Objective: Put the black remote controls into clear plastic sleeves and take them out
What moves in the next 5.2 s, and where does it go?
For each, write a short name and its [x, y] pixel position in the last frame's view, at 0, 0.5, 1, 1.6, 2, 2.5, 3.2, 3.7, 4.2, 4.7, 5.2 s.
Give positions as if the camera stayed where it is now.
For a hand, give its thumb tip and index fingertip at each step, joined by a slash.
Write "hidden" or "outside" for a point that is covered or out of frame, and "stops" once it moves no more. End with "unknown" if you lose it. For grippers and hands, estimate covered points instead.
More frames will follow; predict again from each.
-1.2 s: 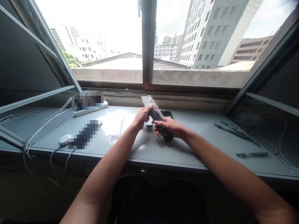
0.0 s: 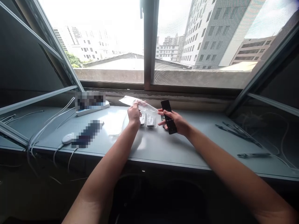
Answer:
black remote control: [169, 117] [164, 138] [163, 130] [162, 132] [163, 133] [162, 126] [163, 114] [166, 113] stops
clear plastic sleeve: [139, 105] [148, 123] [151, 112] [120, 114] [120, 122] [120, 122] [117, 123] stops
left hand: [138, 99]/[143, 102] [145, 104]/[149, 105] [152, 107]/[151, 108] [124, 110]/[118, 104] [128, 118]/[121, 116] [127, 119]/[123, 113] [155, 103]/[155, 101] [146, 106]/[149, 106] [147, 107]/[149, 107] [147, 109]/[150, 108] [148, 109]/[151, 109]
right hand: [163, 111]/[158, 112] [160, 142]/[150, 143] [157, 130]/[150, 130] [156, 132]/[149, 132] [156, 134]/[149, 134] [156, 122]/[150, 121] [163, 110]/[157, 115] [168, 109]/[159, 113] [168, 110]/[160, 113] [168, 111]/[160, 113] [167, 109]/[162, 112]

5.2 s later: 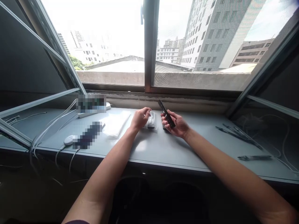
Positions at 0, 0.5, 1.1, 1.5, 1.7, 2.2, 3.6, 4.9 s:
black remote control: [167, 114] [164, 114] [160, 113] [160, 128] [161, 117] [166, 112] [163, 112] [160, 115]
right hand: [167, 111]/[162, 113] [166, 113]/[161, 113] [161, 122]/[157, 115] [158, 125]/[156, 123] [158, 121]/[156, 117] [169, 112]/[164, 113] [162, 117]/[161, 113] [158, 119]/[157, 112]

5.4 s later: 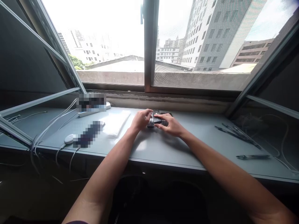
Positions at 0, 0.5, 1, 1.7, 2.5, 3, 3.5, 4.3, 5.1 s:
black remote control: [151, 121] [151, 121] [151, 121] [151, 121] [151, 121] [151, 121] [151, 121] [151, 121] [149, 112]
clear plastic sleeve: [151, 120] [151, 120] [151, 120] [151, 120] [151, 120] [151, 120] [151, 120] [151, 119] [148, 110]
left hand: [151, 113]/[154, 113] [151, 114]/[154, 113] [151, 114]/[154, 113] [152, 114]/[154, 114] [151, 114]/[154, 114] [151, 114]/[154, 114] [151, 114]/[154, 114] [147, 111]/[149, 112] [147, 106]/[145, 105]
right hand: [156, 126]/[154, 116] [156, 127]/[154, 119] [156, 130]/[154, 122] [157, 131]/[155, 122] [157, 130]/[155, 122] [155, 130]/[153, 128] [155, 128]/[154, 129] [155, 122]/[157, 122] [155, 124]/[157, 123]

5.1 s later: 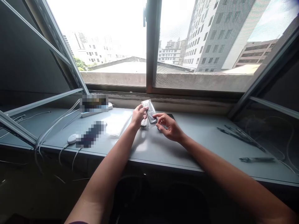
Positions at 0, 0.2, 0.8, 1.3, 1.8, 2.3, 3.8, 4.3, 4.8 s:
black remote control: [150, 113] [152, 114] [153, 115] [158, 123] [158, 124] [159, 129] [165, 128] [170, 122] [167, 126]
clear plastic sleeve: [149, 111] [151, 112] [151, 114] [159, 126] [159, 127] [158, 126] [144, 108] [148, 109] [154, 117]
left hand: [149, 107]/[147, 106] [151, 109]/[150, 108] [147, 107]/[146, 109] [151, 106]/[151, 112] [150, 106]/[151, 110] [153, 107]/[157, 113] [146, 103]/[149, 106] [142, 105]/[146, 104] [151, 109]/[154, 110]
right hand: [157, 125]/[159, 124] [159, 120]/[160, 115] [155, 122]/[158, 126] [155, 126]/[154, 129] [154, 127]/[154, 129] [154, 125]/[154, 126] [156, 123]/[155, 125] [163, 113]/[160, 111] [159, 119]/[154, 120]

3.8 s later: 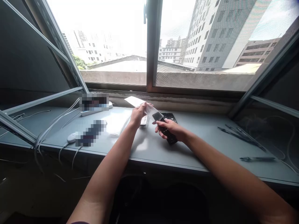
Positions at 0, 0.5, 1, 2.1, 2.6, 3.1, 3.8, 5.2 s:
black remote control: [165, 128] [170, 121] [167, 125] [166, 138] [166, 129] stops
clear plastic sleeve: [144, 107] [148, 108] [154, 116] [145, 123] [152, 111] [122, 111] [122, 120] [122, 123]
left hand: [146, 102]/[149, 105] [143, 103]/[146, 103] [151, 108]/[155, 109] [138, 107]/[143, 103] [150, 110]/[149, 105] [120, 111]/[122, 108] [128, 122]/[122, 109] [139, 117]/[135, 112]
right hand: [156, 122]/[156, 124] [164, 112]/[161, 110] [159, 118]/[155, 119] [158, 139]/[150, 142] [159, 125]/[150, 124] [157, 128]/[150, 127] stops

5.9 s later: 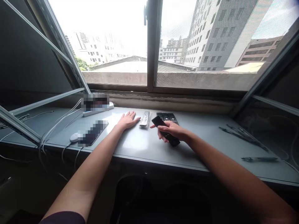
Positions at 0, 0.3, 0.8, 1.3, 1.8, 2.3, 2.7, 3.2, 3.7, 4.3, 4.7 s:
black remote control: [166, 131] [166, 131] [173, 122] [169, 115] [167, 116] [163, 115] [162, 122] [167, 111] [170, 113] [170, 116] [164, 115]
left hand: [141, 118]/[136, 113] [139, 113]/[136, 110] [170, 107]/[169, 106] [148, 103]/[152, 107] [152, 108]/[155, 111] [152, 109]/[155, 112] [153, 110]/[156, 112] stops
right hand: [158, 128]/[151, 129] [158, 128]/[151, 128] [170, 109]/[164, 116] [168, 112]/[165, 114] [169, 111]/[162, 113] [162, 119]/[163, 115] [162, 122]/[162, 120] [165, 113]/[166, 112] [171, 110]/[168, 111] [171, 112]/[165, 111] [165, 115]/[164, 113]

